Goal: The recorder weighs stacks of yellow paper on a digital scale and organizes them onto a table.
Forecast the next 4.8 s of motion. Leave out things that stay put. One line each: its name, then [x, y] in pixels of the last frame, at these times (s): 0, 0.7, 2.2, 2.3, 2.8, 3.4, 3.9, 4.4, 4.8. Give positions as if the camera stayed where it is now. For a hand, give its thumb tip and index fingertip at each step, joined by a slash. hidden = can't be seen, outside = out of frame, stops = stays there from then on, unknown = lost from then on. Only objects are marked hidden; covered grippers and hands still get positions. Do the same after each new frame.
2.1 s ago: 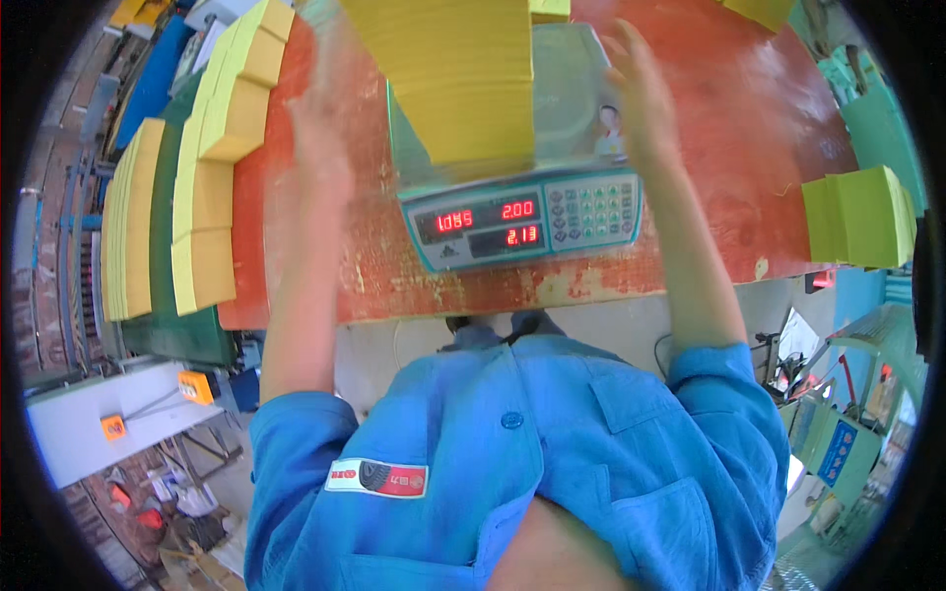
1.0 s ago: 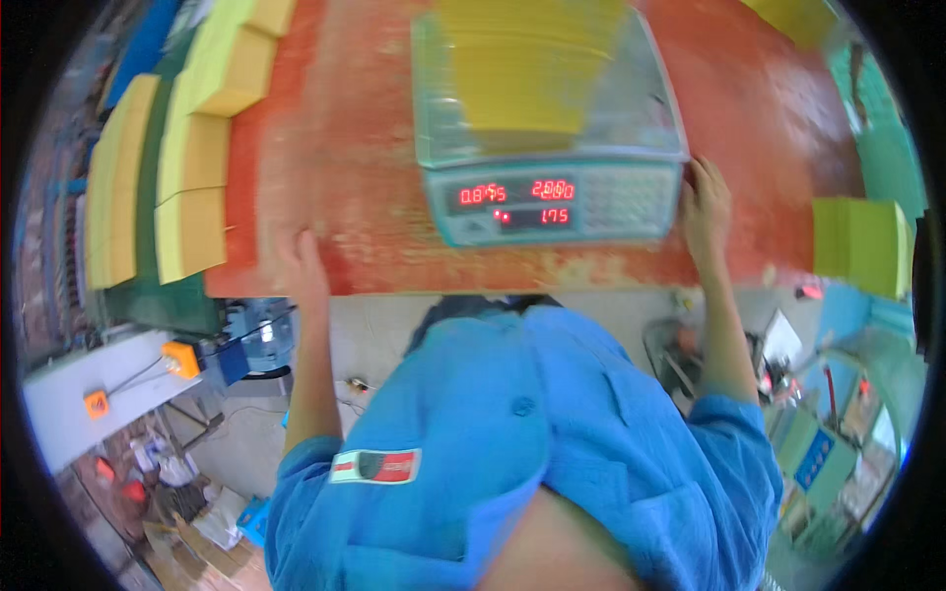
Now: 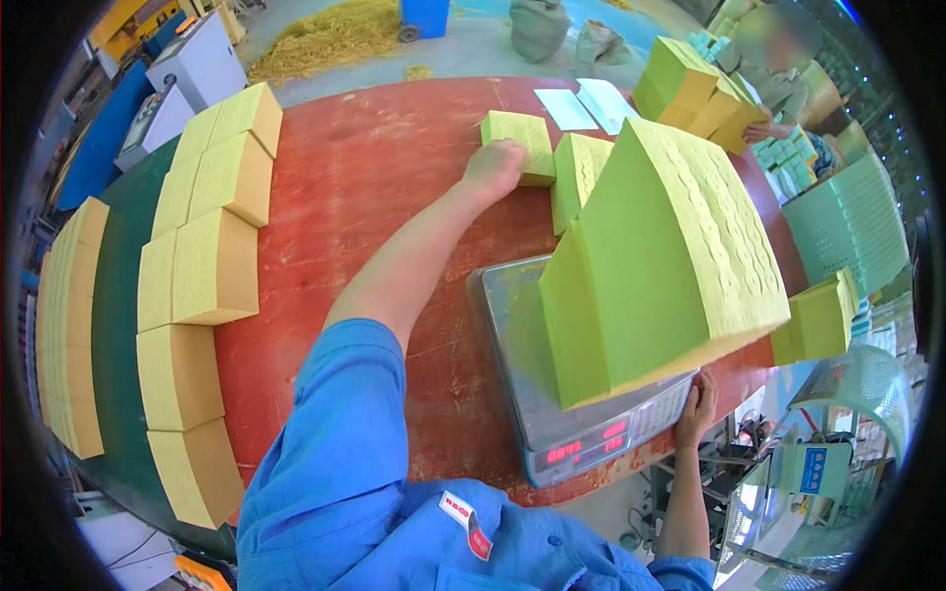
tall yellow paper stack: [650, 263] [650, 263] [650, 263] [650, 263] [650, 263] [650, 263] [650, 263] [600, 324] [593, 319]
thin bunch of yellow paper sheets: [516, 131] [474, 165] [743, 185] [733, 190] [721, 201] hidden hidden hidden hidden
left hand: [520, 167]/[520, 165] [429, 175]/[437, 172] [652, 137]/[635, 154] [648, 147]/[629, 164] [635, 152]/[611, 178] [229, 352]/[234, 340] [275, 322]/[285, 301] [686, 239]/[622, 241] [605, 221]/[574, 232]
right hand: [696, 390]/[702, 377] [697, 390]/[705, 375] [764, 189]/[743, 137] [751, 191]/[735, 142] [736, 202]/[727, 157] [744, 271]/[733, 262] [674, 220]/[653, 213] [674, 287]/[630, 274] [600, 412]/[578, 411]

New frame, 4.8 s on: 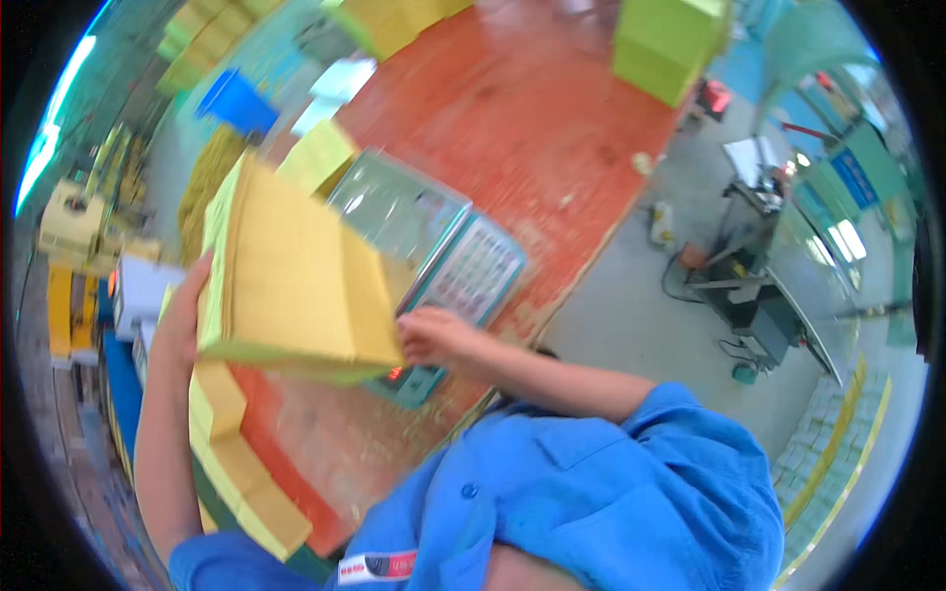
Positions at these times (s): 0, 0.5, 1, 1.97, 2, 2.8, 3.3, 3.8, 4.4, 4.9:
tall yellow paper stack: [296, 273] [432, 168] [565, 118] [488, 77] [490, 82] [625, 55] [637, 44] [615, 65] [603, 72] [524, 43]
row of yellow paper stacks: [668, 41] [668, 41] [668, 41] [668, 41] [668, 41] [668, 41] [668, 41] [668, 41] [670, 21] outside
left hand: [211, 251]/[240, 250] [320, 238]/[299, 179] [500, 175]/[471, 117] [426, 48]/[432, 64] [427, 52]/[433, 68] [583, 16]/[583, 36] [607, 39]/[574, 45] [659, 145]/[637, 126] [661, 137]/[646, 125] [586, 102]/[567, 94]
right hand: [408, 315]/[398, 326] [541, 187]/[529, 151] [625, 134]/[613, 92] [541, 83]/[521, 104] [540, 87]/[524, 109] [673, 127]/[675, 118] [724, 87]/[715, 83] [769, 42]/[758, 46] [723, 21]/[713, 23] outside

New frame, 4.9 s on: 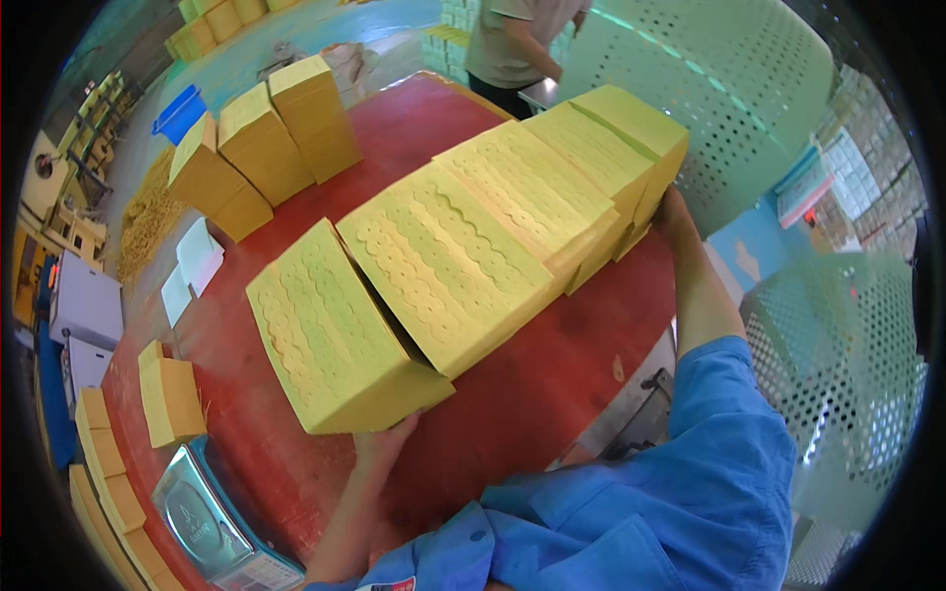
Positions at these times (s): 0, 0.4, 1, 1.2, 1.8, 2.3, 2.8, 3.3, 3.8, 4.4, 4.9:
tall yellow paper stack: [337, 337] [281, 243] [300, 207] stops
row of yellow paper stacks: [510, 214] [420, 151] [426, 141] stops
short yellow paper stack: [122, 512] [122, 512] [122, 512] [122, 512] [122, 512] [122, 512] [138, 491] [191, 574] outside outside [177, 556]
short yellow paper stack: hidden hidden hidden hidden [104, 445] [104, 445] [105, 444] [148, 515] [171, 551] stops
left hand: [417, 411]/[398, 390] [347, 319]/[331, 302] [330, 341]/[272, 319] [321, 455]/[276, 436] outside [125, 520]/[113, 510] [107, 452]/[97, 438] [163, 533]/[144, 512] outside outside [165, 558]/[164, 544]
right hand: [654, 172]/[636, 172] [566, 108]/[552, 114] [562, 109]/[551, 110] [578, 139]/[566, 137] outside outside outside outside outside outside [211, 574]/[176, 561]

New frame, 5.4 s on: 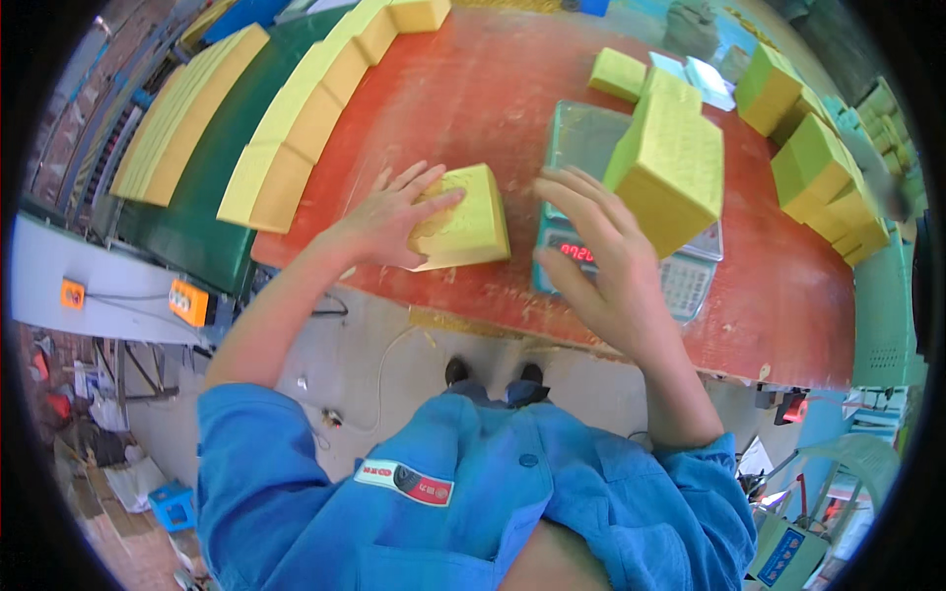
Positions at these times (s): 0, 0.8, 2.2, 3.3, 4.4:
short yellow paper stack: [458, 217] [397, 300] [676, 112] [697, 94] [697, 94]
left hand: [415, 248]/[447, 178] [367, 315]/[378, 287] [680, 35]/[664, 67] [324, 244]/[328, 237] [586, 70]/[588, 67]
right hand: [548, 246]/[552, 179] [449, 304]/[463, 273] [730, 155]/[714, 150] [766, 288]/[758, 275] [716, 342]/[727, 331]

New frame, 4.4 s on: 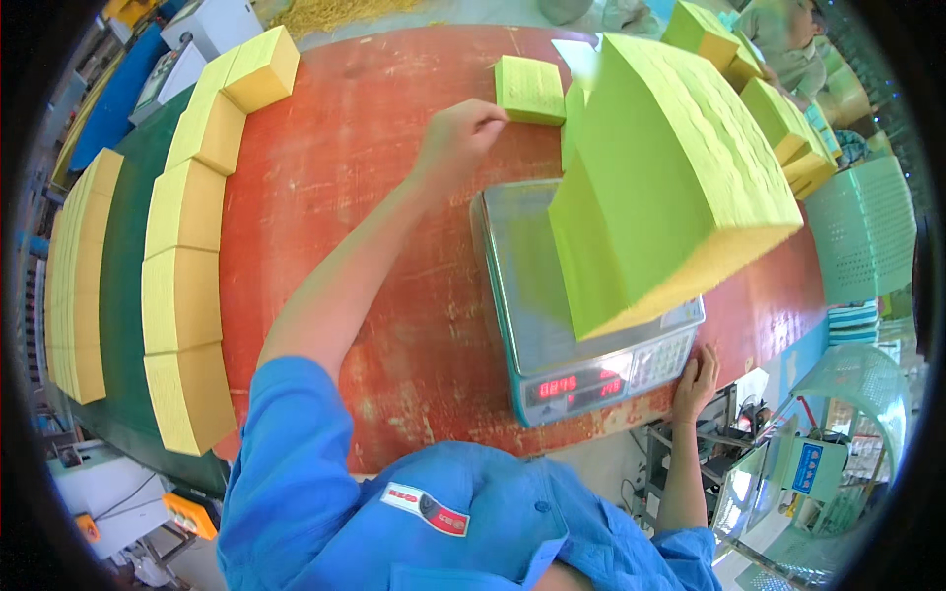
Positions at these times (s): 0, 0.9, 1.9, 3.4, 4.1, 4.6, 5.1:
short yellow paper stack: [687, 170] [687, 170] [687, 170] [687, 170] [687, 170] [687, 170] [649, 172]
thin bunch of yellow paper sheets: [529, 83] [528, 78] [480, 448] [669, 73] hidden hidden hidden
left hand: [499, 125]/[499, 117] [520, 86]/[514, 90] [459, 482]/[459, 476] [612, 64]/[602, 84] [283, 205]/[292, 195] [303, 217]/[329, 218] outside/[583, 41]
right hand: [698, 363]/[706, 348] [693, 369]/[701, 354] [553, 444]/[532, 442] [725, 98]/[714, 67] [727, 299]/[731, 289] [728, 295]/[729, 285] [789, 230]/[779, 169]

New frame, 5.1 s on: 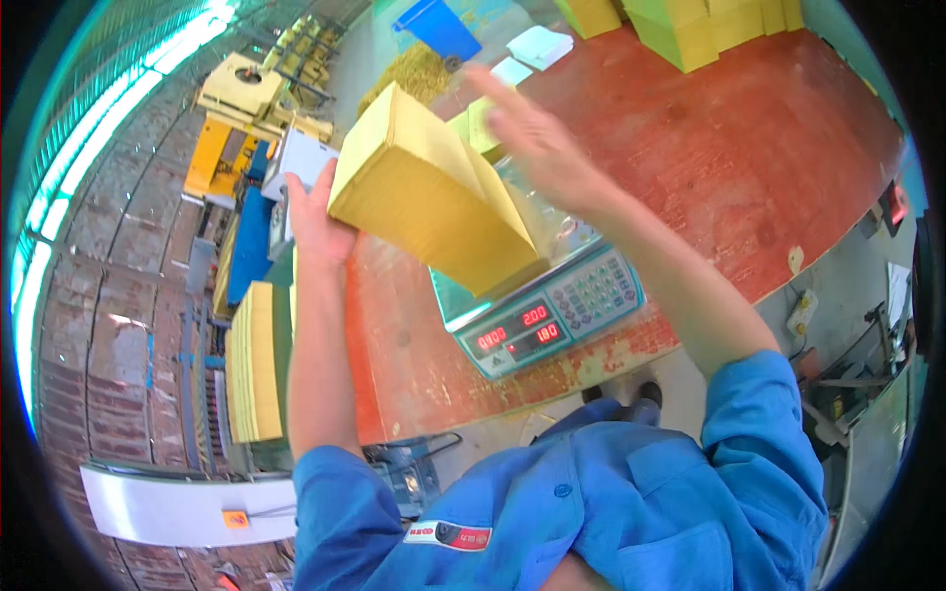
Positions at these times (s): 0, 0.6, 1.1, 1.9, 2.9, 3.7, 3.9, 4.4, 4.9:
short yellow paper stack: [488, 251] [488, 251] [488, 251] [488, 251] [488, 251] [477, 266] [452, 296] [481, 283] [541, 269]
short yellow paper stack: [404, 177] [419, 168] [416, 167] [417, 182] [446, 205] [426, 186] [397, 223] [411, 219] [427, 222]
left hand: [296, 173]/[349, 148] [336, 171]/[360, 158] [304, 136]/[301, 105] [375, 130]/[379, 108] [254, 187]/[284, 179] [389, 134]/[397, 128] [369, 194]/[371, 147] [381, 158]/[381, 142] [360, 185]/[399, 179]
right hand: [486, 115]/[471, 78] [473, 102]/[445, 92] [541, 131]/[521, 114] [582, 167]/[563, 141] [552, 137]/[539, 122] [481, 147]/[479, 148] [516, 215]/[522, 186] [519, 285]/[499, 300] [573, 272]/[560, 288]

